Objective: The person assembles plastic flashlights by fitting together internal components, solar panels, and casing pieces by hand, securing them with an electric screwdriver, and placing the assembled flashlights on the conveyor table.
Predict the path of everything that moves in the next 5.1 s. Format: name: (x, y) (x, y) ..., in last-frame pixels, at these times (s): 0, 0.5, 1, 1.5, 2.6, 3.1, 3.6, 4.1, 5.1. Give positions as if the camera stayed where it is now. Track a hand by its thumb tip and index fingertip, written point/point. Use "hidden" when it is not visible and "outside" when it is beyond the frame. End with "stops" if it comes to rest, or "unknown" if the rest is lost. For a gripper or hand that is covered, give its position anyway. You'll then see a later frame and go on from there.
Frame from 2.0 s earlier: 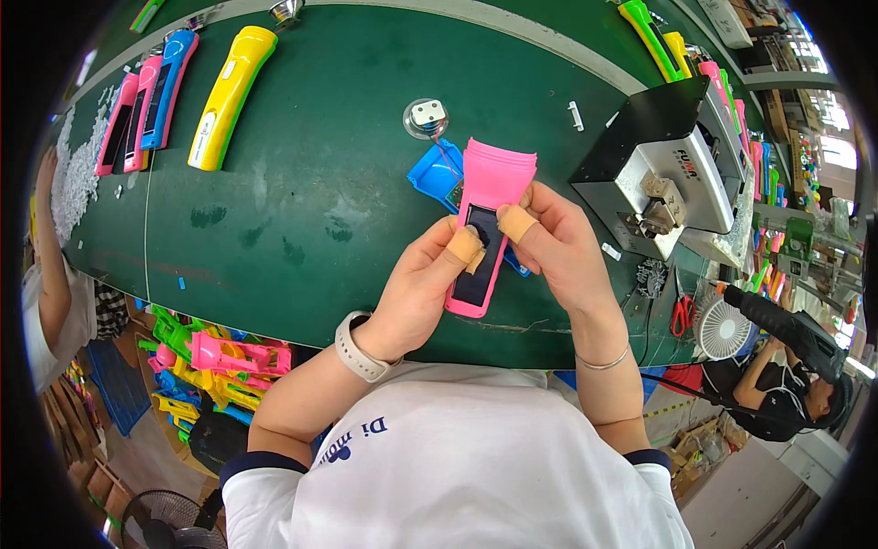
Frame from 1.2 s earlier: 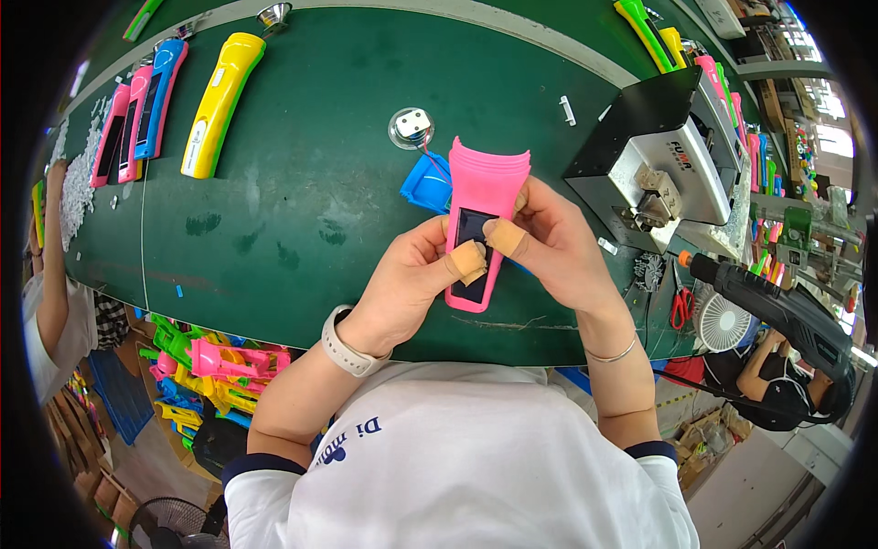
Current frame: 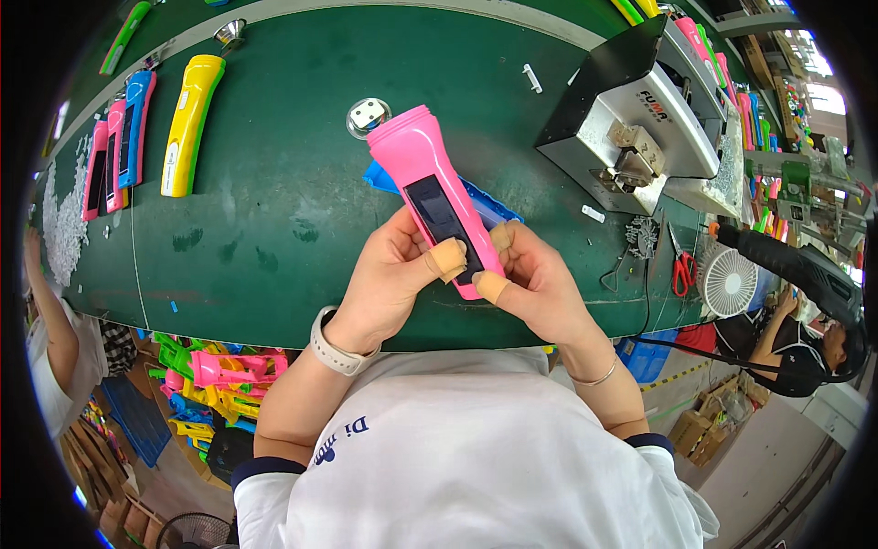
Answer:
pink flashlight casing half with solar panel: (434, 202) (438, 209) (430, 207) (455, 168) (452, 175) (439, 190) (374, 225) (333, 263) (372, 249)
blue flashlight casing half with wiring and reflector: (473, 200) (473, 200) (473, 200) (473, 200) (416, 210) (396, 202) (383, 187) (339, 229) (394, 221)
left hand: (461, 246)/(464, 211) (465, 256)/(468, 220) (456, 239)/(456, 201) (430, 250)/(440, 214) (410, 183)/(433, 156) (327, 174)/(425, 137) (337, 237)/(388, 141) (270, 277)/(337, 197) (293, 265)/(355, 101)
right hand: (479, 281)/(489, 267) (485, 283)/(507, 271) (467, 297)/(476, 248) (490, 229)/(511, 172) (493, 247)/(489, 202) (455, 260)/(482, 187) (467, 279)/(484, 198) (411, 330)/(441, 263) (417, 316)/(439, 245)

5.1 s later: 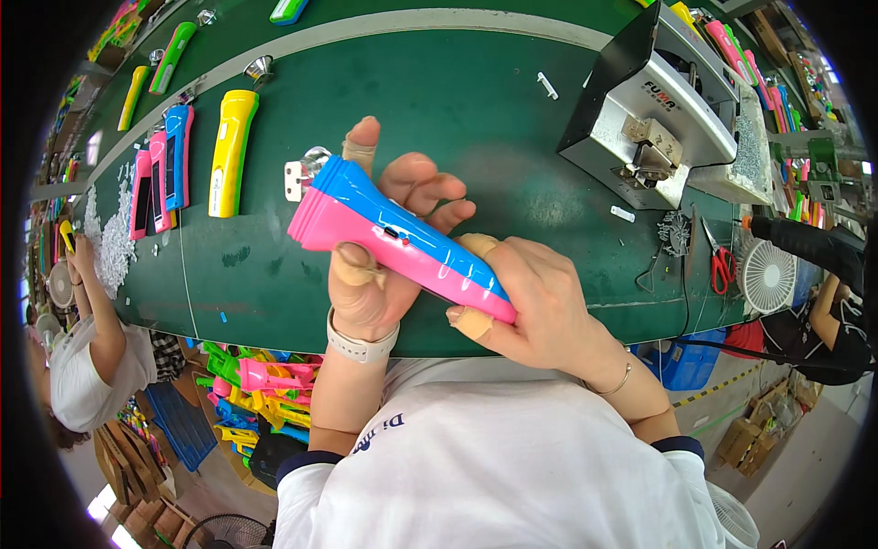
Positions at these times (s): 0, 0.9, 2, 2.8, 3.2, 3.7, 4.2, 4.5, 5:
pink flashlight casing half with solar panel: (401, 257) (436, 187) (480, 194) (475, 189) (479, 207) (485, 202) (490, 202) (487, 190) (487, 182)
blue flashlight casing half with wiring and reflector: (412, 228) (427, 217) hidden hidden hidden hidden hidden hidden hidden
black electric screwdriver: (816, 247) (816, 247) (816, 247) (800, 213) (785, 188) (754, 216) (734, 225) (775, 259) (760, 236)
left hand: (323, 269)/(375, 125) (387, 197)/(424, 136) (511, 230)/(535, 180) (519, 217)/(531, 171) (532, 244)/(545, 197) (534, 234)/(548, 192) (537, 235)/(551, 192) (533, 223)/(546, 176) (515, 209)/(521, 162)
right hand: (448, 320)/(467, 252) (457, 288)/(493, 233) (660, 246)/(715, 226) unknown

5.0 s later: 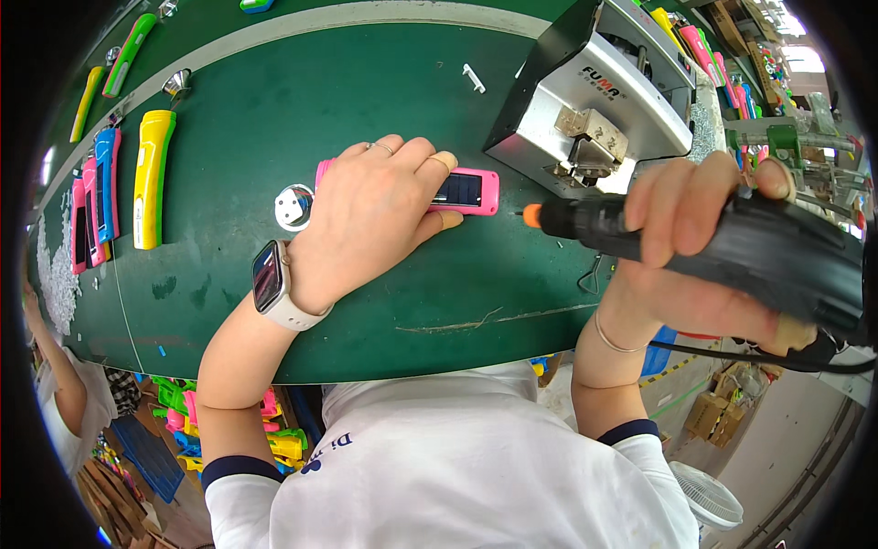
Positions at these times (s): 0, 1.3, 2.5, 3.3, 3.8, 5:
pink flashlight casing half with solar panel: (409, 188) (377, 216) outside stops
black electric screwdriver: (720, 244) (773, 228) (765, 258) (743, 186) (689, 233) (701, 239)
blue and green flashlight: (257, 4) hidden outside (395, 206) (391, 206) (393, 192)
left hand: (437, 216)/(442, 165) (386, 224)/(393, 168) outside (439, 246)/(457, 194) (443, 247)/(460, 196) (426, 211)/(425, 161)
right hand: (803, 359)/(774, 132) (583, 310)/(628, 273) (766, 293)/(775, 214) (790, 216)/(737, 80) (708, 299)/(677, 103) (756, 359)/(735, 130)

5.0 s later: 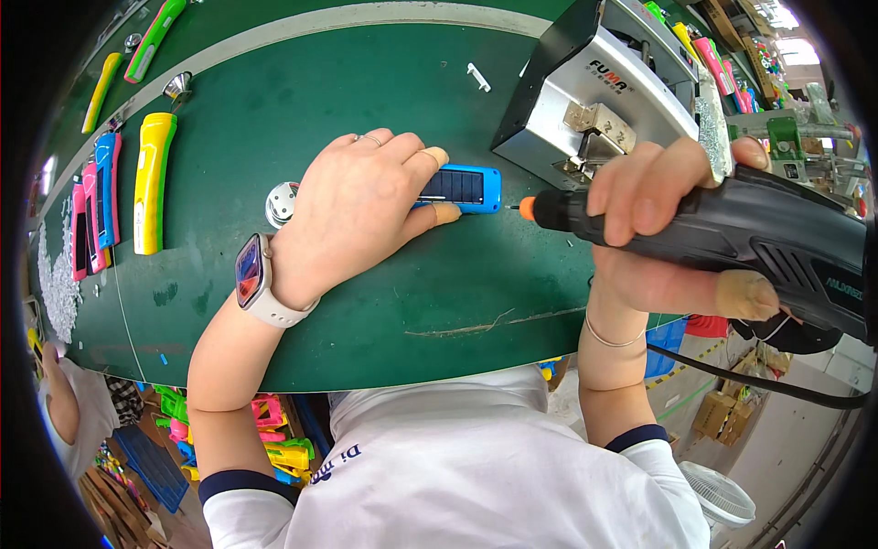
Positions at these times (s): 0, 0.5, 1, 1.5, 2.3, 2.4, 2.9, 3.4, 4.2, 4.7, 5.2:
black electric screwdriver: (720, 231) (688, 197) (770, 209) (770, 209) (770, 209) (770, 209) (776, 239) (751, 113) (696, 190) (754, 144) (692, 195)
blue and green flashlight: (409, 188) (407, 188) (389, 238) (384, 225) (390, 148) (370, 23) outside stops
yellow and green flashlight: (152, 183) (152, 183) (152, 183) (152, 183) (152, 183) (152, 183) (158, 175) (403, 210) (408, 200) (414, 175) (419, 176)
left hand: (439, 211)/(438, 160) (437, 211)/(440, 162) (393, 264)/(391, 213) (396, 258)/(393, 204) (366, 141)/(394, 97) (353, 32)/outside (157, 221)/(125, 201) (457, 248)/(479, 190) (455, 243)/(476, 189) (427, 203)/(435, 146) unknown
right hand: (776, 348)/(748, 122) (669, 275)/(593, 83) (458, 258)/(473, 202) (433, 240)/(444, 203) (578, 270)/(621, 228) (759, 301)/(808, 280) (834, 290)/(820, 145) (785, 100)/(740, 42) (629, 226)/(613, 91) (830, 198)/(757, 63) (739, 325)/(690, 100)

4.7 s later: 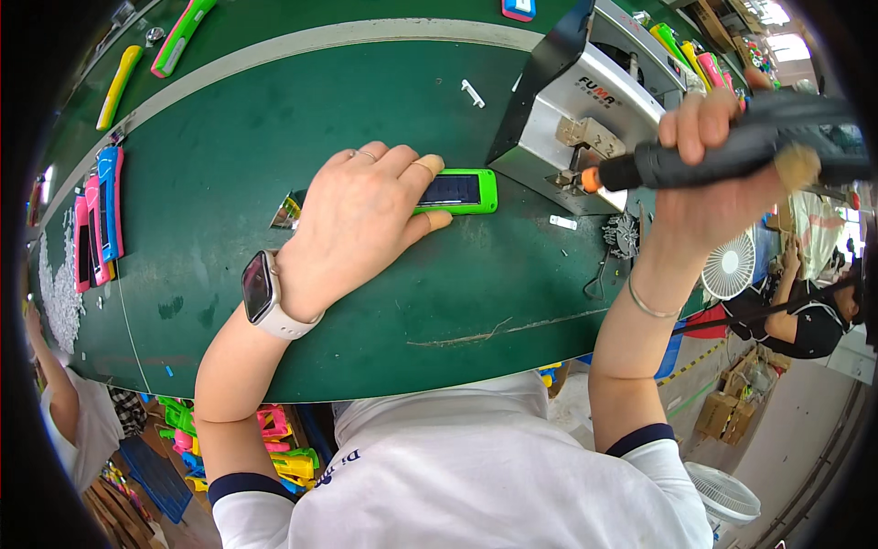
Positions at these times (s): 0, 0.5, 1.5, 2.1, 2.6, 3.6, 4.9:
black electric screwdriver: (734, 148) (670, 208) (747, 147) (672, 212) (714, 245) (705, 228) (708, 195)
yellow and green flashlight: (409, 192) (413, 194) (422, 197) (403, 193) (402, 246) (400, 188) outside
pink and green flashlight: (182, 34) (182, 34) (182, 34) (182, 34) (182, 34) (182, 34) (402, 228)
right hand: (814, 195)/(737, 67) (723, 324)/(668, 112) (803, 172)/(743, 75) (704, 307)/(655, 117) (775, 342)/(759, 152) (735, 283)/(705, 149) (754, 256)/(682, 129)

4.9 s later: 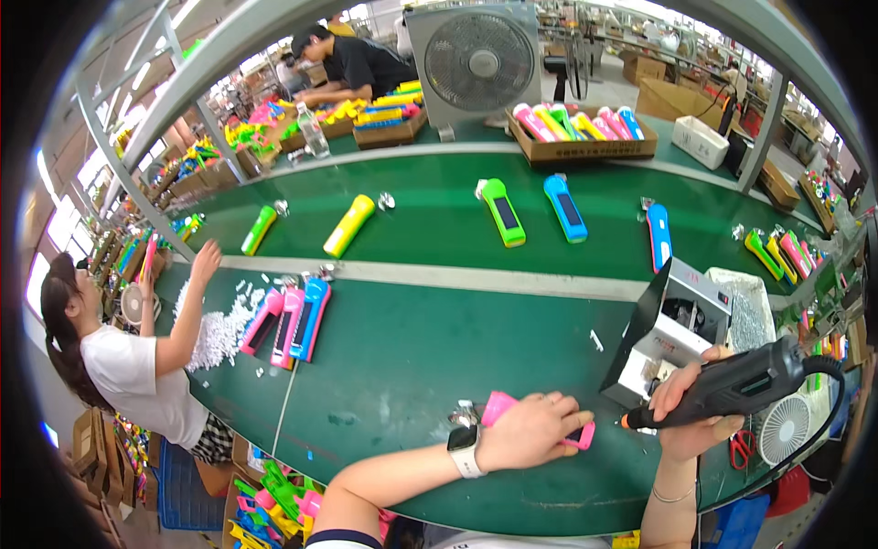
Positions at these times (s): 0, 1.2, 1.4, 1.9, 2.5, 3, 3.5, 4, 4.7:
black electric screwdriver: (724, 387) (711, 413) (695, 412) (713, 422) (711, 415) (680, 404) (763, 400) stops
pink and green flashlight: (538, 421) (534, 419) (533, 419) (534, 411) (542, 402) (541, 399) (535, 436) (528, 444) (534, 433)
left hand: (572, 450)/(586, 419) (564, 447)/(577, 416) (566, 446)/(577, 415) (567, 441)/(580, 408) (555, 421)/(562, 388) (557, 420)/(563, 387) (522, 456)/(530, 422) (522, 461)/(526, 429) (522, 443)/(532, 412)
right hand: (749, 416)/(710, 348) (743, 480)/(703, 347) (725, 473)/(684, 351) (745, 494)/(720, 368) (761, 464)/(721, 348) (703, 459)/(649, 355) (646, 444)/(662, 426) (550, 462)/(559, 434) (550, 451)/(557, 428)

